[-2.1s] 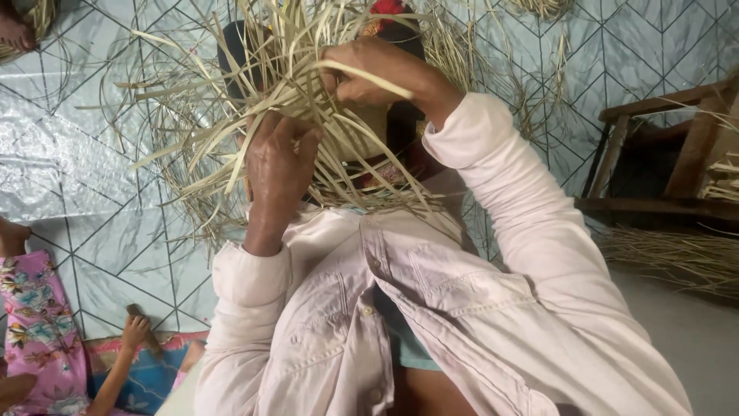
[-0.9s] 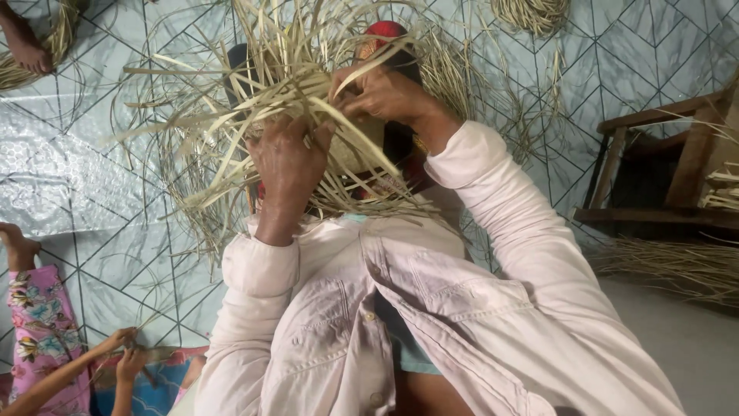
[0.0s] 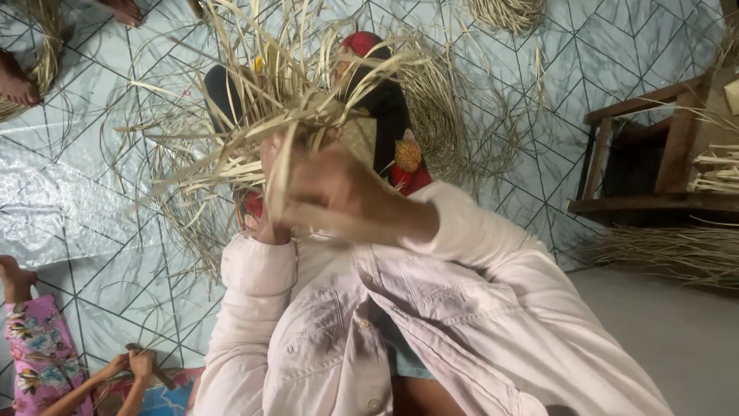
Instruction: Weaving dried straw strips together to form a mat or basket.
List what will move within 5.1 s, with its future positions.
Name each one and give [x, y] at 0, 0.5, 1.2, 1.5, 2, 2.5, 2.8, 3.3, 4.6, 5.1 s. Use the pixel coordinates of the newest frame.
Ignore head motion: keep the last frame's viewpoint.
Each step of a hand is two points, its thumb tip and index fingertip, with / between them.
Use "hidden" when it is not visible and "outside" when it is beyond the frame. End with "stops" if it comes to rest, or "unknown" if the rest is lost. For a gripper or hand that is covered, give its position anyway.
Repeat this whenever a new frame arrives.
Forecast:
partly woven straw basket: [318, 129] [311, 152] [297, 151] [292, 153] [290, 147] [321, 150] [323, 151] [309, 150] [306, 146] [296, 146]
left hand: [297, 119]/[313, 117] [293, 121]/[297, 140] [272, 170]/[292, 168] [275, 157]/[282, 155] [275, 163]/[274, 167] [328, 193]/[323, 190] [332, 195]/[331, 191] [326, 198]/[326, 196] [288, 190]/[291, 184] [275, 196]/[277, 186]
right hand: [274, 214]/[280, 222] [376, 127]/[371, 122] [325, 140]/[300, 138] [315, 153]/[294, 145] [323, 165]/[314, 138] [367, 152]/[367, 133] [362, 161]/[366, 140] [361, 166]/[361, 140] [350, 148]/[345, 129] [335, 158]/[328, 131]

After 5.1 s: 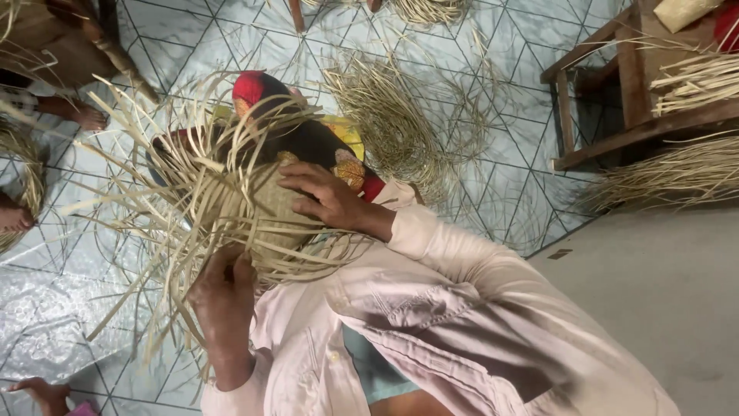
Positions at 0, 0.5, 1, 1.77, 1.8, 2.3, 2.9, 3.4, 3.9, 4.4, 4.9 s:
partly woven straw basket: [252, 208] [246, 209] [245, 221] [249, 213] [249, 212] [251, 221] [240, 219] [240, 214] [245, 210] [244, 212] [234, 214]
left hand: [245, 260]/[244, 250] [248, 250]/[243, 247] [262, 248]/[262, 242] [261, 247]/[261, 242] [261, 247]/[261, 243] [259, 254]/[259, 245] [253, 250]/[249, 247] [252, 244]/[250, 243] [243, 241]/[244, 239] [254, 240]/[250, 233] [249, 246]/[246, 239]
right hand: [293, 206]/[279, 184] [290, 203]/[276, 178] [283, 263]/[291, 246] [300, 213]/[318, 215] [299, 210]/[319, 211] [272, 216]/[262, 216] [264, 232]/[267, 225] [263, 241]/[274, 232] [267, 245]/[284, 234] [256, 233]/[271, 227] [241, 224]/[254, 223]

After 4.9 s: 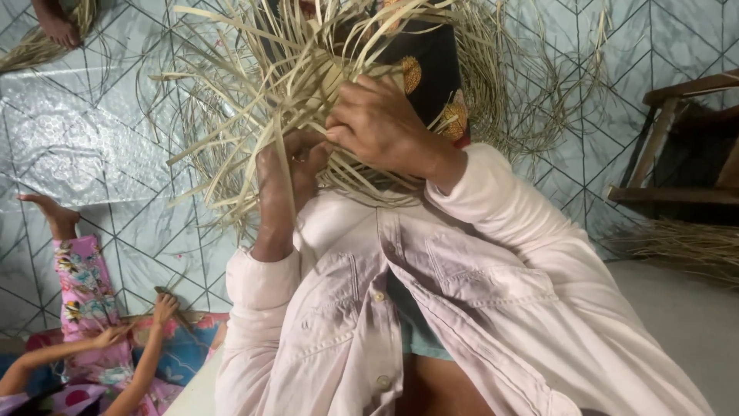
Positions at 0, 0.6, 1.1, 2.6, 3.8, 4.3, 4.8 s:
partly woven straw basket: [323, 110] [334, 111] [333, 113] [337, 120] [336, 109] [332, 116] [334, 115]
right hand: [328, 124]/[337, 129] [339, 136]/[340, 129] [342, 129]/[339, 128] [309, 143]/[312, 131] [340, 114]/[334, 119] [309, 132]/[313, 127] [331, 163]/[340, 153]

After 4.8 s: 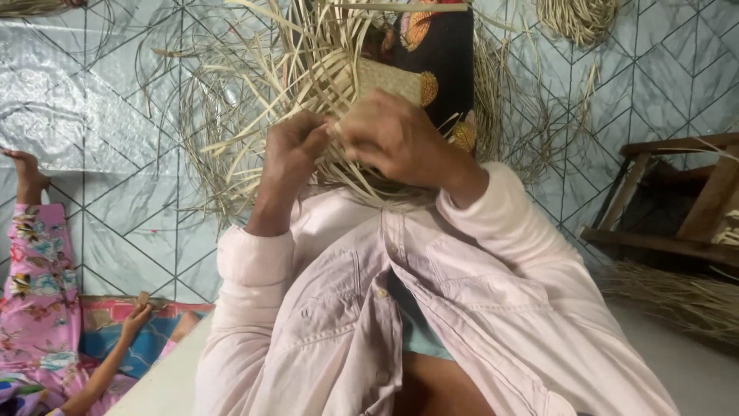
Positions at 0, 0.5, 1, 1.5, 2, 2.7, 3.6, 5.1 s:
left hand: [332, 130]/[336, 127] [334, 133]/[335, 130] [343, 142]/[342, 138] [337, 140]/[335, 141] [333, 135]/[334, 134] [337, 132]/[337, 127] [349, 127]/[337, 125] [357, 131]/[343, 137]
right hand: [343, 153]/[353, 144] [393, 192]/[384, 186] [353, 149]/[365, 166] [349, 121]/[351, 118] [341, 123]/[346, 117] [360, 171]/[356, 168] [356, 146]/[374, 148] [346, 95]/[362, 130]

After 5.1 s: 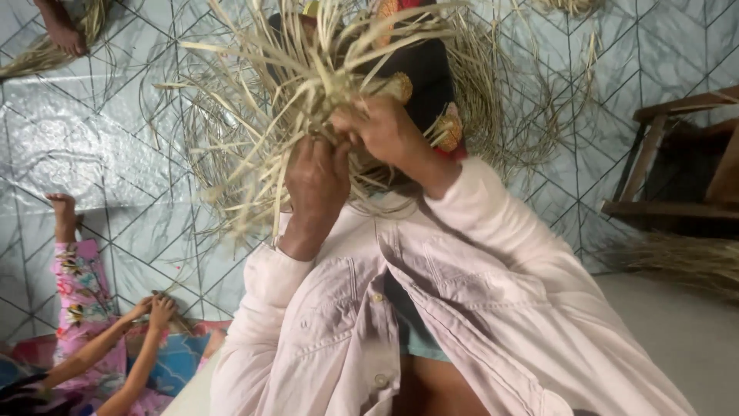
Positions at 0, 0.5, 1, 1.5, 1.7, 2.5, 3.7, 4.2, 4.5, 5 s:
partly woven straw basket: [335, 121] [337, 123] [343, 110] [350, 114] [348, 117] [344, 121] [350, 126] [343, 117] [345, 133] [327, 131]
left hand: [347, 141]/[335, 148] [335, 133]/[328, 138] [327, 145]/[338, 140] [328, 128]/[330, 127] [329, 134]/[325, 138] [344, 133]/[337, 130] [343, 137]/[342, 136] [320, 117]/[322, 112] [320, 124]/[329, 117] [283, 71]/[292, 77]
right hand: [327, 109]/[350, 141] [334, 105]/[342, 108] [337, 123]/[339, 124] [371, 171]/[382, 173] [361, 126]/[371, 134] [336, 104]/[340, 76] [327, 100]/[335, 103] [371, 160]/[372, 144] [587, 112]/[663, 103] [356, 159]/[354, 129]

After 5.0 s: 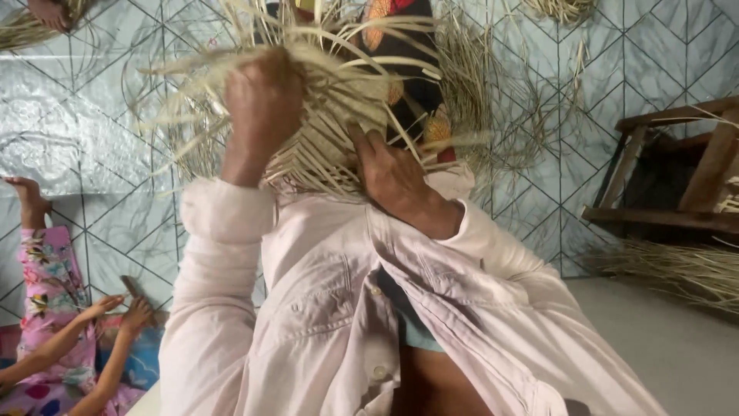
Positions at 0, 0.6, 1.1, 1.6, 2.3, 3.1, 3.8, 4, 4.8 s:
partly woven straw basket: [326, 121] [330, 113] [322, 126] [322, 124] [337, 118] [326, 125] [343, 120] stops
left hand: [285, 59]/[294, 66] [205, 129]/[243, 151] [314, 133]/[305, 137] [306, 143]/[305, 138] [314, 138]/[314, 135] [316, 159]/[309, 158] [317, 136]/[316, 131] [323, 135]/[322, 136] [323, 139]/[316, 142]
right hand: [353, 151]/[352, 120] [362, 153]/[367, 111] [313, 132]/[320, 126] [328, 116]/[324, 109] [344, 138]/[355, 120] [314, 150]/[322, 141] [356, 179]/[354, 156] [355, 180]/[350, 159] [369, 140]/[357, 138]

